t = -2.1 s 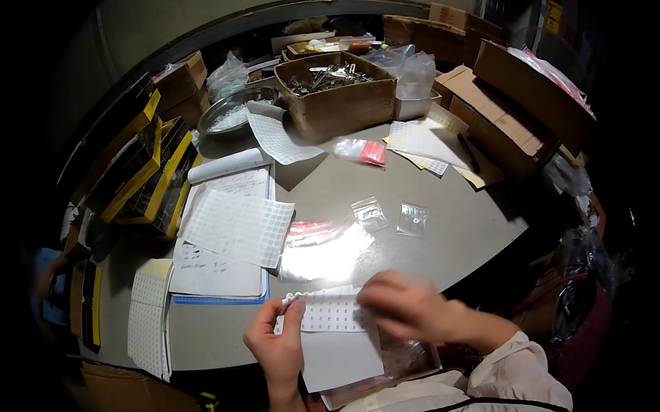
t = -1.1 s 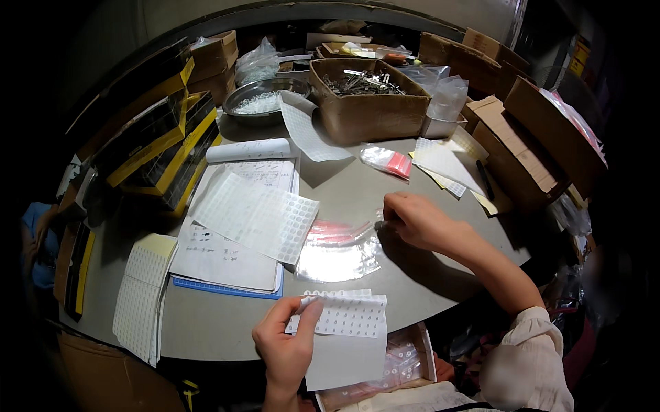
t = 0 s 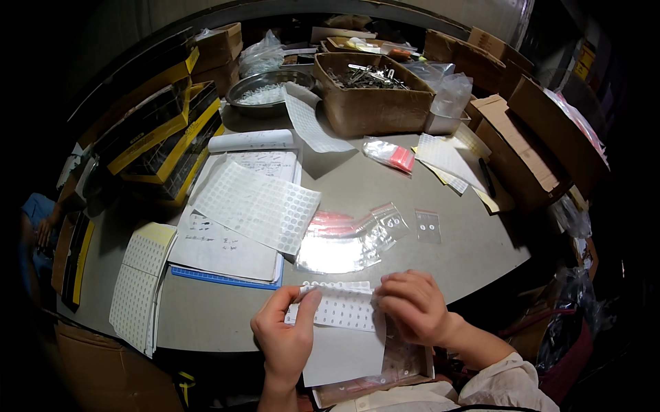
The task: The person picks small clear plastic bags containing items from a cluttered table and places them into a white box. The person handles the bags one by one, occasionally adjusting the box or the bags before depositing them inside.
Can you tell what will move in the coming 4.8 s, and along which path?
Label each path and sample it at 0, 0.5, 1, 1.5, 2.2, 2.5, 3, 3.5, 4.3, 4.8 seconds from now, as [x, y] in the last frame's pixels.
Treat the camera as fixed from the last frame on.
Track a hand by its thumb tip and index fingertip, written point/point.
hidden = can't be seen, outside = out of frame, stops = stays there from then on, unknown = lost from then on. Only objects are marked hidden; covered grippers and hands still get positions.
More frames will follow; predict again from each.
folded white sticker sheets: [342, 330] [343, 327] [341, 320] [328, 332] [336, 331] [339, 337] [342, 328] [342, 325] [348, 323] [349, 326]
small clear zip bag: [390, 221] [379, 215] [413, 237] hidden hidden hidden hidden hidden hidden hidden
small clear zip bag: hidden hidden hidden hidden hidden hidden hidden [374, 234] [377, 225] [378, 219]
left hand: [310, 295]/[307, 293] [311, 295]/[307, 294] [301, 301]/[299, 296] [262, 306]/[268, 294] [302, 301]/[301, 292] [304, 298]/[302, 290] [308, 298]/[304, 290] [309, 299]/[306, 291] [313, 299]/[315, 286] [314, 302]/[316, 290]
right hand: [393, 302]/[385, 293] [379, 230]/[379, 212] [432, 219]/[416, 209] [418, 341]/[391, 339] [357, 298]/[344, 279] [354, 302]/[341, 282] [370, 295]/[361, 284] [383, 235]/[392, 224] [369, 235]/[361, 220] [382, 224]/[384, 204]

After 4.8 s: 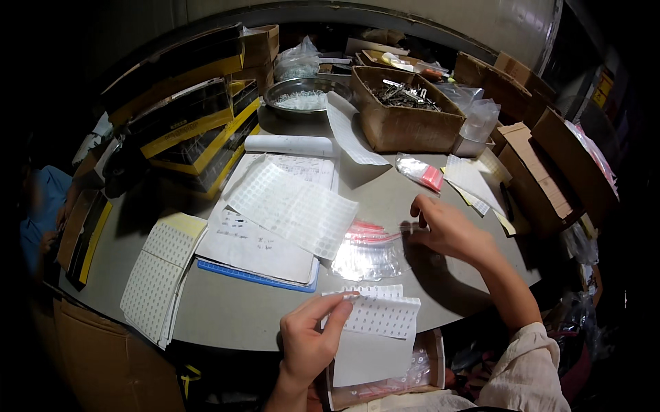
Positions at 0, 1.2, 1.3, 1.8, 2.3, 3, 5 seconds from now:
folded white sticker sheets: [375, 332] [376, 336] [376, 335] [376, 335] [375, 334] [372, 330] [376, 347]
small clear zip bag: [414, 233] [468, 244] [465, 244] hidden hidden [472, 235] hidden
small clear zip bag: hidden [438, 253] [438, 253] [435, 256] [431, 244] [425, 228] hidden
small clear zip bag: hidden [408, 239] [408, 239] [408, 239] [425, 233] [397, 183] hidden
right hand: [410, 239]/[414, 220] [465, 243]/[464, 237] [463, 243]/[463, 238] [449, 260]/[449, 252] [426, 227]/[426, 218] [404, 180]/[392, 166] [381, 303]/[372, 286]

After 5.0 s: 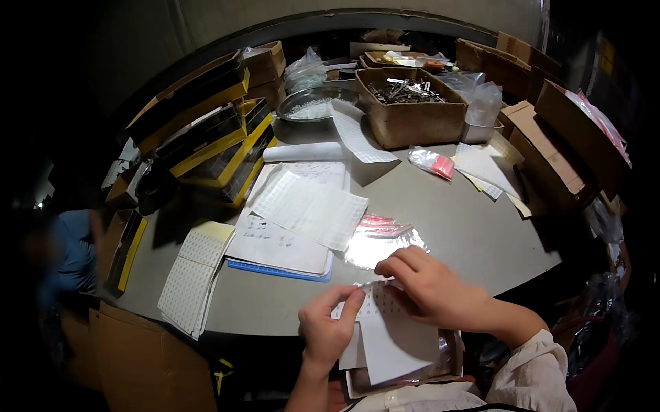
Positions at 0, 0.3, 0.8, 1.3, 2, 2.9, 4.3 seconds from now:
right hand: [394, 289]/[382, 273] [394, 301]/[376, 283] [413, 286]/[401, 277] [426, 234]/[428, 227] [412, 273]/[410, 260] [421, 237]/[429, 228] [406, 247]/[415, 237]

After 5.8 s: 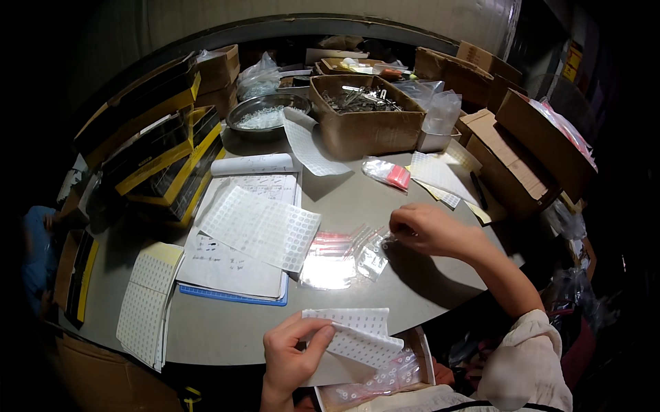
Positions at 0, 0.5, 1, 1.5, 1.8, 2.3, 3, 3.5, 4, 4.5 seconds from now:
folded white sticker sheets: [353, 343] [354, 348] [354, 355] [356, 354] [359, 354] [360, 353] [363, 355] [359, 352] stops
small clear zip bag: [390, 241] [405, 236] [414, 226] [414, 226] [414, 226] [414, 226] [414, 226] [414, 226] [414, 226] hidden
small clear zip bag: [371, 260] [371, 260] [371, 260] [371, 260] [371, 260] [371, 260] [371, 260] [369, 255] [367, 251] [372, 239]
left hand: [331, 330]/[330, 324] [337, 334]/[336, 328] [336, 343]/[336, 338] [343, 348]/[345, 341] [344, 347]/[347, 341] [344, 349]/[352, 342] [344, 349]/[350, 343] [343, 345]/[349, 337] stops
right hand: [404, 237]/[405, 228] [402, 237]/[410, 225] [325, 323]/[325, 316] [337, 332]/[330, 329] [342, 336]/[335, 331] [339, 336]/[336, 336] [348, 342]/[340, 339] [355, 302]/[353, 297] [371, 260]/[375, 249] [375, 241]/[374, 229]

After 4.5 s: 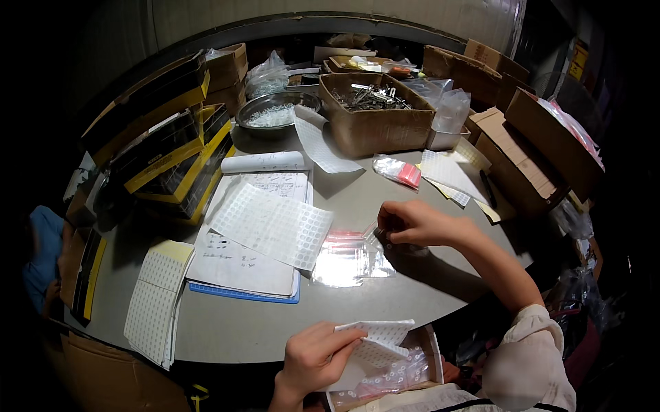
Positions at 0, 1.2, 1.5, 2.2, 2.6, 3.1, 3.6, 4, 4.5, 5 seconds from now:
folded white sticker sheets: [373, 346] [287, 253] [283, 237] stops
small clear zip bag: [384, 237] [385, 207] [382, 213] [373, 214] [371, 229] [387, 249] [381, 226] [375, 219] [370, 218] [383, 231]
left hand: [355, 340]/[360, 331] [252, 205]/[249, 201] [359, 222]/[348, 211] [364, 224]/[370, 235] [358, 221]/[366, 233] [374, 243]/[376, 244] [371, 237]/[376, 235] [368, 232]/[370, 232] [371, 231]/[374, 226] [358, 224]/[352, 208]
right hand: [387, 239]/[385, 227] [386, 203]/[384, 197] [387, 210]/[384, 198] [382, 237]/[384, 223] [386, 245]/[384, 235] [380, 237]/[386, 221] [389, 221]/[385, 202] [388, 237]/[388, 221] [397, 234]/[386, 218] [394, 231]/[386, 219]

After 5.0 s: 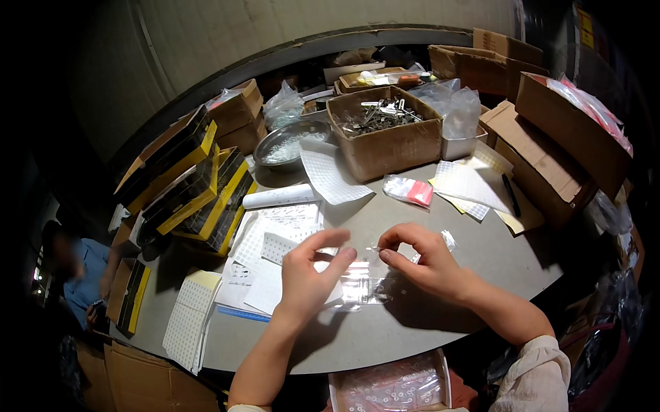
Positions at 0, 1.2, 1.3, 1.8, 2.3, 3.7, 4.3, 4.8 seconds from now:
small clear zip bag: [373, 262] [376, 283] [376, 283] [377, 286] [377, 285] [371, 265] [366, 276] [380, 281]
left hand: [353, 254]/[350, 238] [356, 276]/[367, 263] [355, 278]/[367, 263] [356, 280]/[367, 265] [363, 282]/[368, 273] [350, 252]/[359, 265] [355, 256]/[361, 259] [371, 268]/[374, 270]
right hand: [392, 258]/[384, 247] [380, 273]/[376, 270] [379, 274]/[376, 271] [379, 276]/[377, 276] [378, 277]/[377, 278] [386, 260]/[381, 252] [385, 273]/[374, 259] [392, 273]/[396, 276]

